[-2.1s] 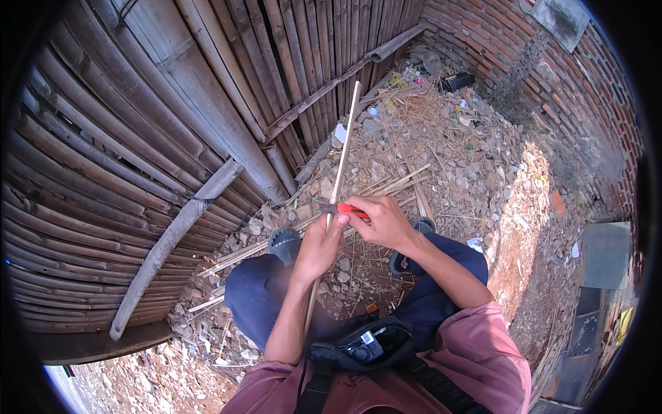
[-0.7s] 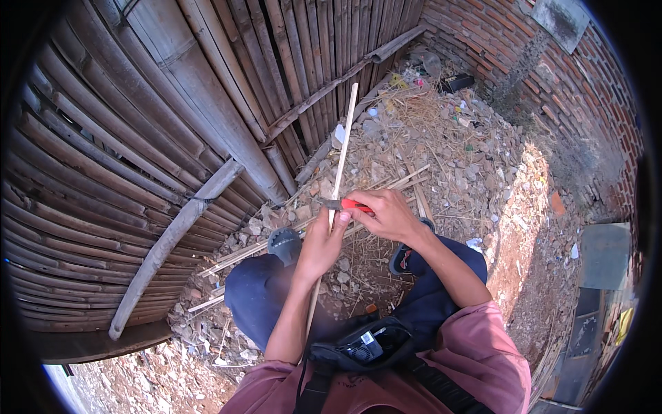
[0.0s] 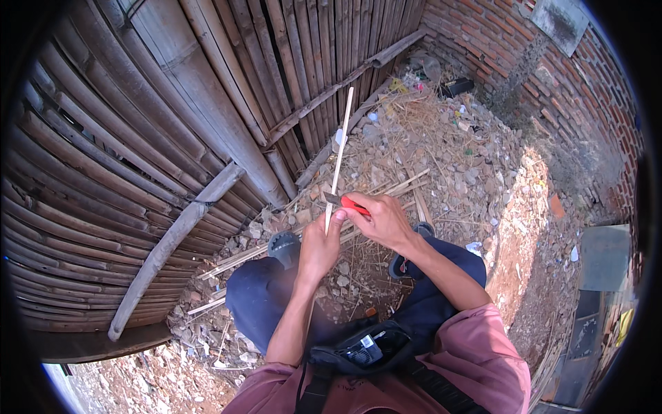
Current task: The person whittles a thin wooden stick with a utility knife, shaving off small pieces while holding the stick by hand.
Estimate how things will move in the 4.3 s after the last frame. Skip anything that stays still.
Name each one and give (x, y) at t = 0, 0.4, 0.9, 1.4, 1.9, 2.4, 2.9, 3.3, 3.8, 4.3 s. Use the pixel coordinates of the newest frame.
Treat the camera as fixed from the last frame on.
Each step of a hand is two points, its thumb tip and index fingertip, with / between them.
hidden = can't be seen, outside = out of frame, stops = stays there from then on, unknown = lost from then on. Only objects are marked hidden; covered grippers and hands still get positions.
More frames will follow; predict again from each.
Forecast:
long pale bamboo strip: (328, 219) (334, 217) (345, 221) (341, 216) (335, 220) (346, 269) (333, 234) (346, 230) (340, 239) (338, 239)
red utility knife: (356, 206) (363, 203) (367, 207) (365, 196) (359, 188) (414, 128) (413, 147) (375, 214) (369, 231) (369, 229)
left hand: (341, 212)/(341, 219) (343, 219)/(337, 218) (356, 221)/(352, 221) (354, 216)/(346, 221) (346, 223)/(338, 227) (363, 276)/(346, 281) (346, 233)/(340, 234) (361, 236)/(352, 228) (363, 242)/(355, 233) (362, 243)/(346, 236)
right hand: (347, 213)/(347, 199) (363, 208)/(353, 194) (368, 208)/(360, 200) (362, 199)/(361, 194) (361, 184)/(357, 180) (412, 135)/(414, 135) (409, 154)/(404, 151) (368, 223)/(366, 209) (361, 242)/(359, 229) (362, 237)/(356, 225)

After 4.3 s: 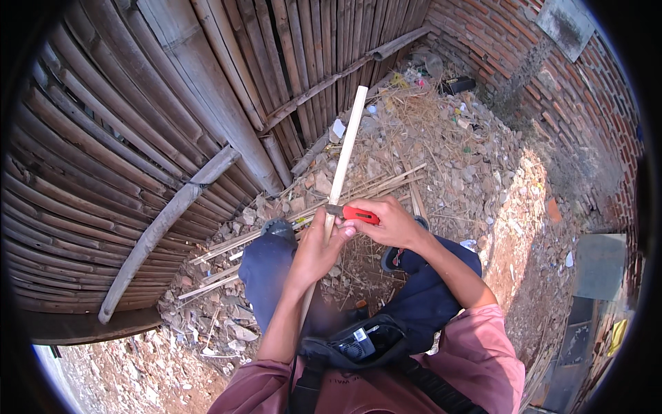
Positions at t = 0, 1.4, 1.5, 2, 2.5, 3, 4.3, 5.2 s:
red utility knife: (360, 214) (354, 225) stops
left hand: (353, 229)/(337, 221) (346, 228)/(337, 225) (346, 229)/(337, 225) (343, 231)/(332, 224) (347, 233)/(339, 236) (349, 233)/(339, 236) (347, 226)/(332, 242) (350, 227)/(341, 224)
right hand: (353, 222)/(347, 210) (351, 226)/(347, 229) stops

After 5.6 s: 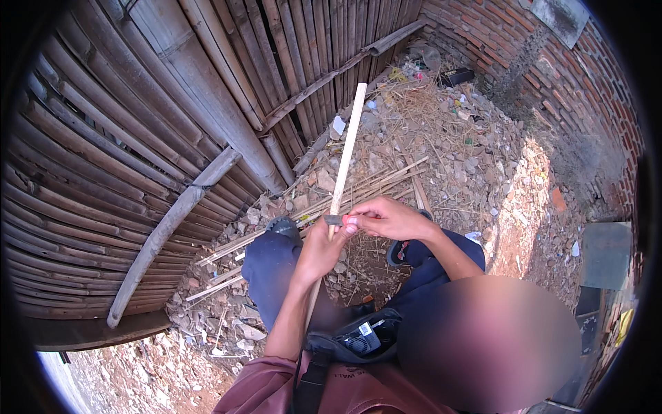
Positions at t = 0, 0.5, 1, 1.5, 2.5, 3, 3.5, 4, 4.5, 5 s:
long pale bamboo strip: (334, 214) (330, 218) (334, 218) (330, 218) (329, 217) (327, 219) (346, 224) (389, 211) (378, 205) (380, 203)
red utility knife: (356, 220) (353, 215) (353, 215) (353, 213) (348, 220) (365, 200) (380, 188) (436, 154) (429, 159) (430, 160)
left hand: (354, 225)/(346, 225) (349, 219)/(339, 224) (349, 219)/(339, 228) (348, 216)/(344, 224) (352, 229)/(345, 246) (344, 219)/(342, 225) (338, 232)/(351, 228) (324, 290)/(338, 290) (333, 292)/(329, 277) (324, 279)/(324, 276)
right hand: (351, 221)/(347, 226) (348, 214)/(341, 217) (349, 215)/(344, 216) (349, 212)/(347, 213) (346, 227)/(345, 216) (353, 207)/(357, 202) (361, 179)/(353, 188) (446, 123)/(423, 124) (427, 128)/(401, 121) (431, 129)/(410, 124)

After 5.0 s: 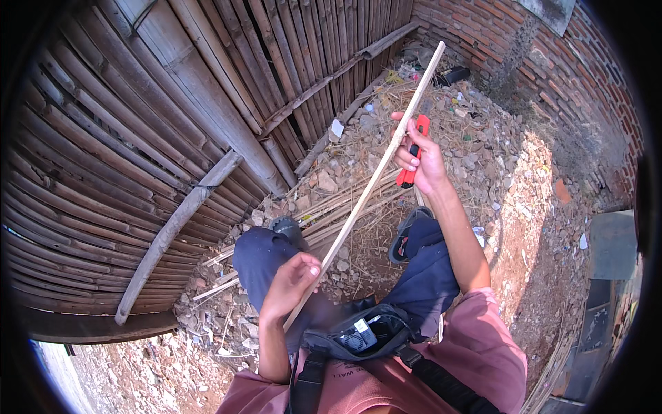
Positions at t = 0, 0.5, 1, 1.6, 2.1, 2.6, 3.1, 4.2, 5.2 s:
long pale bamboo strip: (367, 193) (379, 196) (335, 155) (313, 143) (320, 140) (320, 139) (334, 144) (328, 142) (339, 191)
red utility knife: (414, 149) (427, 143) (390, 160) (337, 227) (334, 232) (333, 229) (333, 224) (335, 216) (384, 136)
left hand: (319, 268)/(319, 266) (318, 282)/(330, 285) (303, 249)/(316, 257) (324, 243)/(315, 249) (322, 240)/(317, 236) (316, 238)/(312, 242) (322, 235)/(315, 240) (312, 233)/(309, 232) (314, 270)/(307, 274)
right hand: (413, 120)/(393, 117) (435, 113)/(417, 106) (382, 142)/(367, 149) (324, 240)/(331, 226) (322, 242)/(322, 229) (319, 239)/(322, 230) (323, 233)/(324, 224) (325, 223)/(327, 215) (369, 135)/(373, 136)

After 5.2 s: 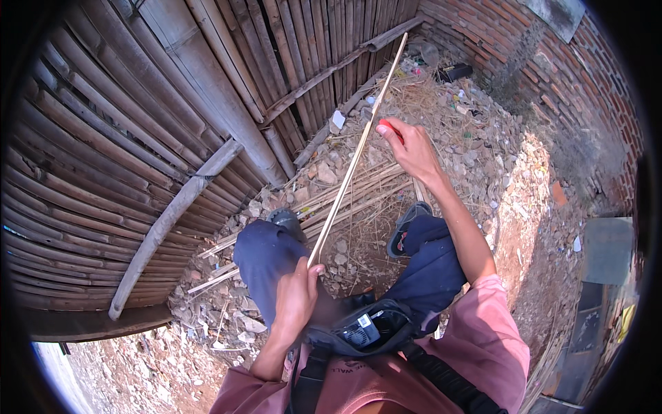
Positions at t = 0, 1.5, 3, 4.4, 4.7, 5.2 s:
long pale bamboo strip: (344, 184) (338, 189) (299, 209) (319, 206) (326, 212) (330, 214)
red utility knife: (392, 130) (383, 124) (378, 162) (425, 134) (415, 137) (409, 142)
left hand: (317, 265)/(310, 269) (321, 260)/(312, 264) (278, 250)/(271, 252) (272, 276)/(277, 274) (274, 278)/(271, 265) (311, 269)/(282, 228)
right hand: (377, 129)/(381, 129) (380, 123)/(374, 113) (370, 163)/(359, 144) (415, 109)/(429, 89) (404, 111)/(399, 103) (401, 116)/(393, 114)

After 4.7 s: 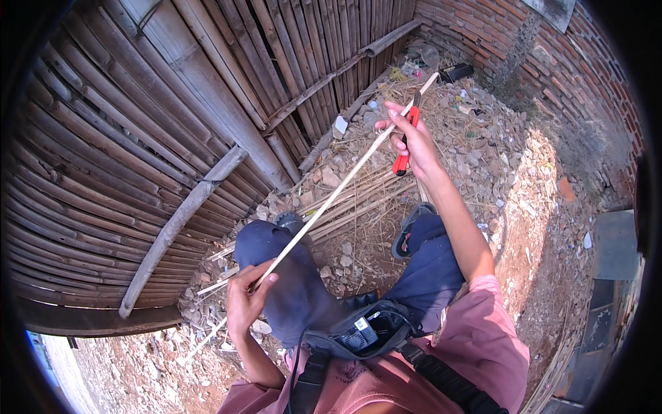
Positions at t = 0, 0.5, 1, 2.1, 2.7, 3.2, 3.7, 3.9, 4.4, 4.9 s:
long pale bamboo strip: (322, 210) (326, 213) (333, 201) (324, 203) (320, 204) (316, 204) (316, 208) stops
red utility knife: (408, 136) (401, 140) (406, 142) (365, 181) (357, 187) (354, 188) (350, 196) stops
left hand: (274, 274)/(272, 261) (307, 264)/(280, 225) (323, 233)/(323, 222) (337, 212)/(328, 204) (338, 204)/(325, 197) (339, 203)/(323, 200) (337, 212)/(326, 196) (336, 212)/(328, 197) (331, 210)/(327, 202) (334, 206)/(323, 215)
right hand: (394, 110)/(391, 104) (391, 115)/(384, 114) (390, 129)/(386, 124) (348, 191)/(353, 178) (348, 200)/(345, 188) (347, 201)/(341, 191) (341, 210)/(338, 203) (340, 210)/(338, 202) (340, 210)/(339, 203) (341, 207)/(334, 194)

